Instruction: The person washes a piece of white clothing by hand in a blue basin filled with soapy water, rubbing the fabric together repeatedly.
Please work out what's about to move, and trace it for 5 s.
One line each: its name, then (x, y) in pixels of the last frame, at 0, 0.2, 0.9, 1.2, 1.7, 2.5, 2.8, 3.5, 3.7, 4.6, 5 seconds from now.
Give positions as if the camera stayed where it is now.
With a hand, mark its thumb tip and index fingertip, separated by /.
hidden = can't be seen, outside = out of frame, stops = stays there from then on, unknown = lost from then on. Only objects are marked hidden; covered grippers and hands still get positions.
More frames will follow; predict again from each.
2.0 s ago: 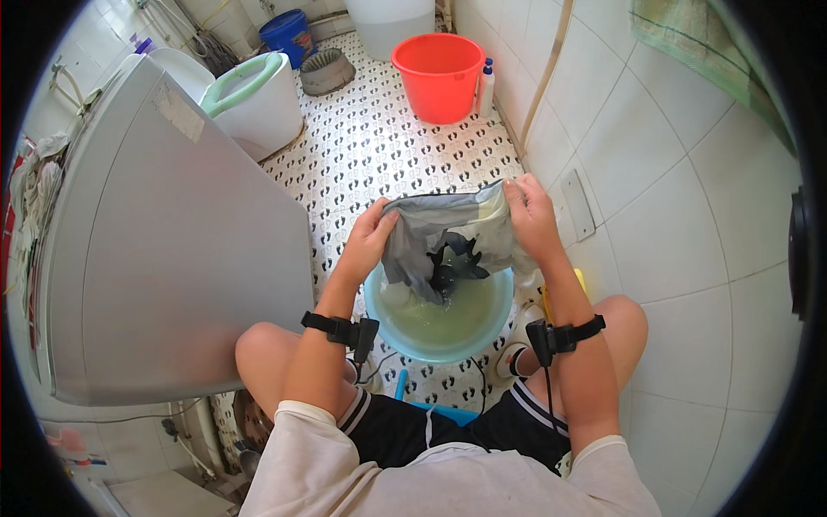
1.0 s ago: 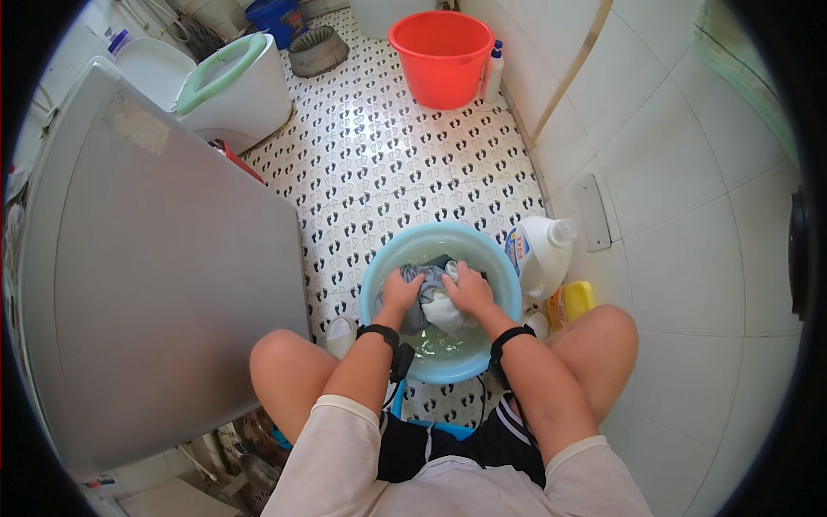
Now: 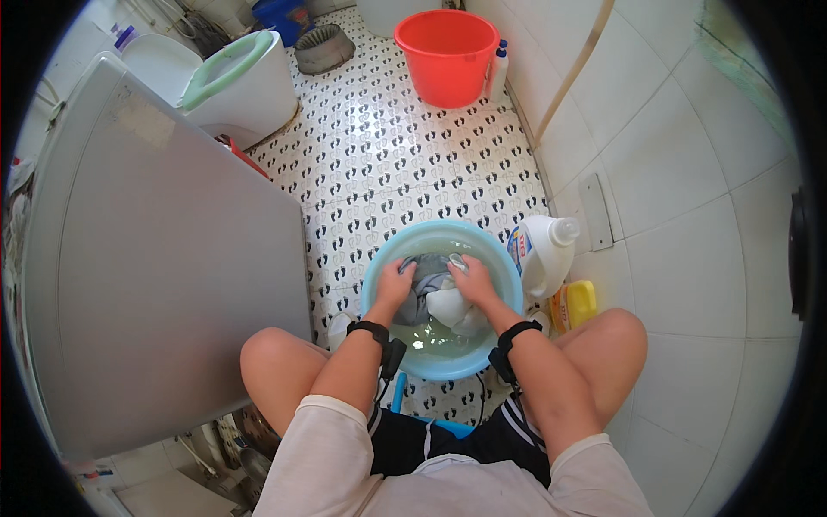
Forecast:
gray, white and black garment: (434, 291) (436, 285) (448, 268) (446, 261) (430, 276) (451, 283) (458, 272) (440, 285) (449, 286) (453, 292) (440, 303)
left hand: (414, 263)/(408, 262) (408, 253)/(406, 252) (415, 265)/(400, 253) (396, 241)/(397, 241) (383, 216)/(401, 228) (428, 228)/(430, 251) (424, 238)/(413, 262) (422, 224)/(438, 250) stops
right hand: (448, 263)/(454, 260) (457, 256)/(465, 250) (495, 238)/(496, 217) (498, 222)/(503, 203) (453, 255)/(455, 248) (469, 212)/(469, 226) (508, 193)/(500, 209) (451, 229)/(453, 242) (447, 224)/(452, 234) (453, 218)/(456, 239) (452, 227)/(453, 244)

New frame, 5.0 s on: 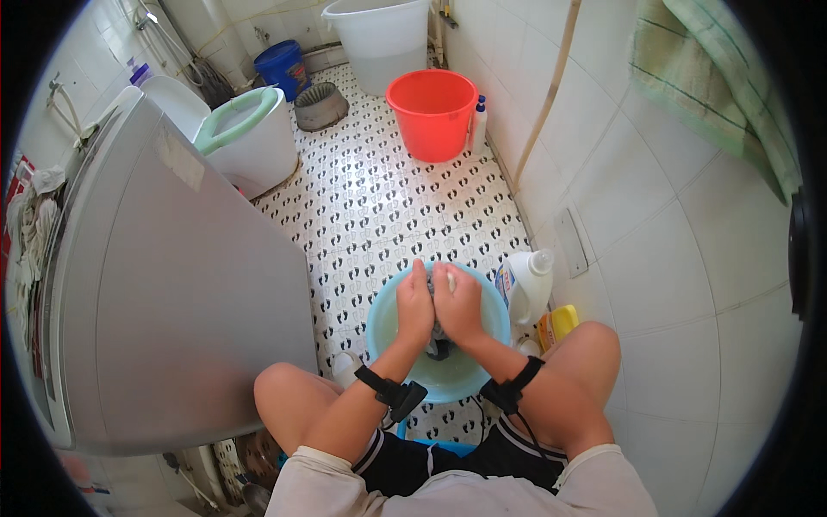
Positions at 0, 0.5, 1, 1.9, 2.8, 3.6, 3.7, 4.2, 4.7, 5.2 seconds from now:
gray, white and black garment: (435, 326) (447, 308) (439, 331) (462, 286) (451, 296) (444, 302) (440, 306) (445, 306) (434, 333) (439, 311)
left hand: (421, 257)/(437, 280) (426, 259)/(437, 284) (421, 255)/(433, 282) (442, 241)/(453, 271) (428, 253)/(442, 282) (422, 256)/(436, 289) (424, 257)/(436, 289) (422, 263)/(435, 294) stops
right hand: (443, 260)/(445, 275) (446, 247)/(450, 265) (435, 255)/(440, 272) (459, 237)/(459, 252) (451, 245)/(454, 264) (445, 250)/(445, 267) (446, 251)/(446, 268) (448, 254)/(448, 273) (438, 258)/(438, 275) (446, 255)/(447, 275)

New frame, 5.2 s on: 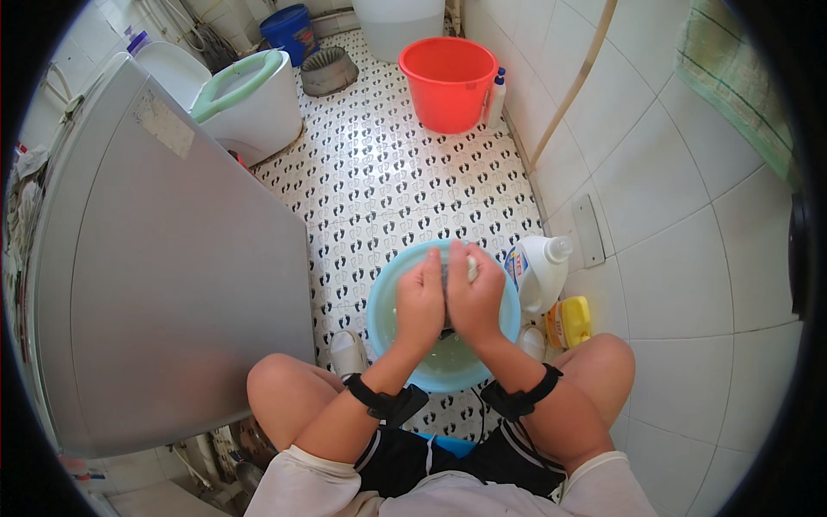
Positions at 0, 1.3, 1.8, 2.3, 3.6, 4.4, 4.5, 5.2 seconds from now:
gray, white and black garment: (446, 302) (452, 298) (442, 325) (440, 325) (441, 327) (442, 316) (437, 330) (454, 304)

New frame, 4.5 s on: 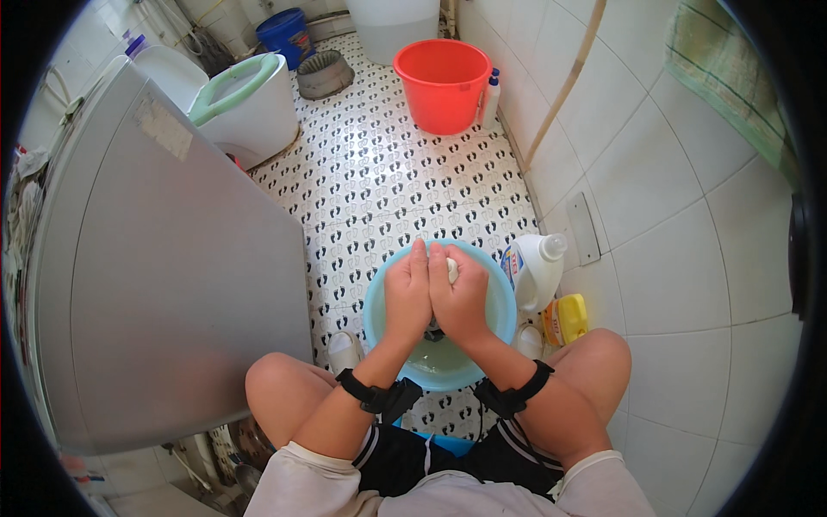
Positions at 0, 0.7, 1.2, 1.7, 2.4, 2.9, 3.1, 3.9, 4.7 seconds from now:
gray, white and black garment: (433, 327) (449, 302) (435, 328) (438, 327) (448, 308) (446, 320) (445, 313) (449, 328) (451, 315)
left hand: (420, 241)/(437, 275) (432, 244)/(448, 275) (421, 241)/(443, 273) (425, 244)/(440, 278) (431, 243)/(442, 281) (432, 246)/(448, 278) stops
right hand: (440, 241)/(442, 262) (449, 237)/(450, 256) (436, 245)/(441, 263) (445, 245)/(445, 262) (452, 240)/(449, 260) stops

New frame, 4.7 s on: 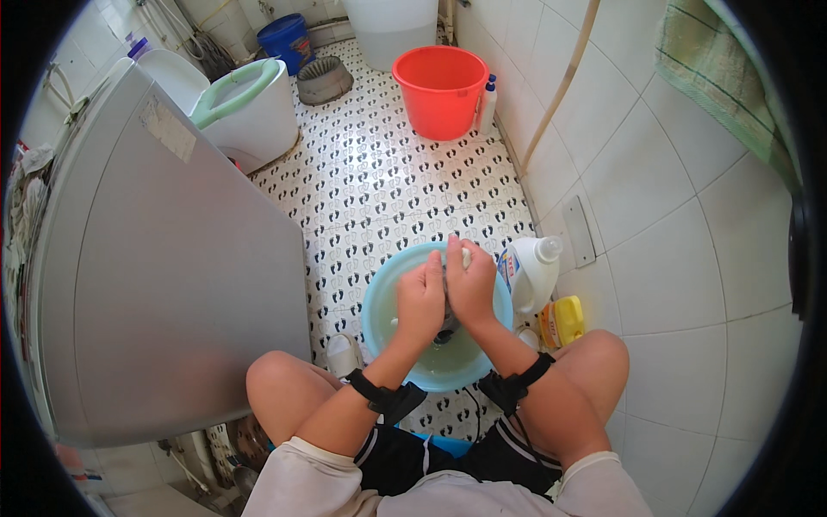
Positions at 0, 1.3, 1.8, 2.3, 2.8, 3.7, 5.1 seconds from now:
gray, white and black garment: (447, 314) (440, 324) (440, 318) (434, 334) (443, 313) (445, 315) (440, 323)

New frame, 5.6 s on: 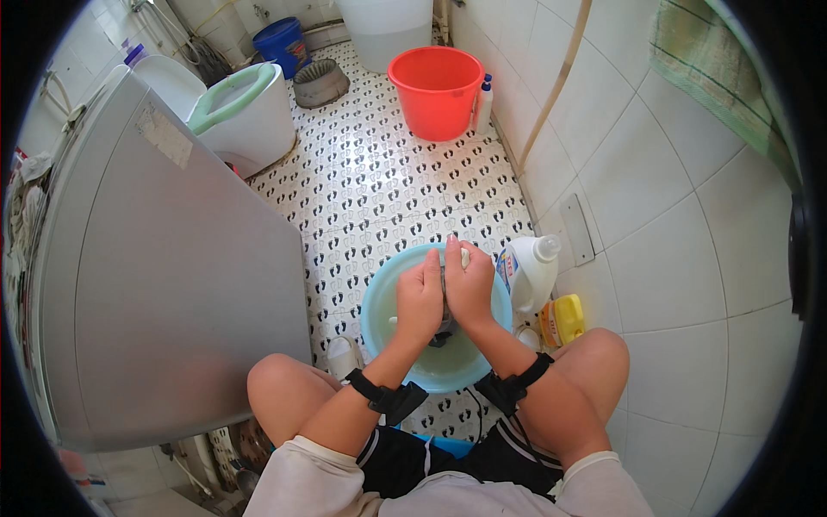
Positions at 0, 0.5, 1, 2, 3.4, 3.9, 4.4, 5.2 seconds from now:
gray, white and black garment: (445, 318) (441, 326) (436, 331) (442, 320) (442, 326) (435, 334) (435, 330) (446, 322)

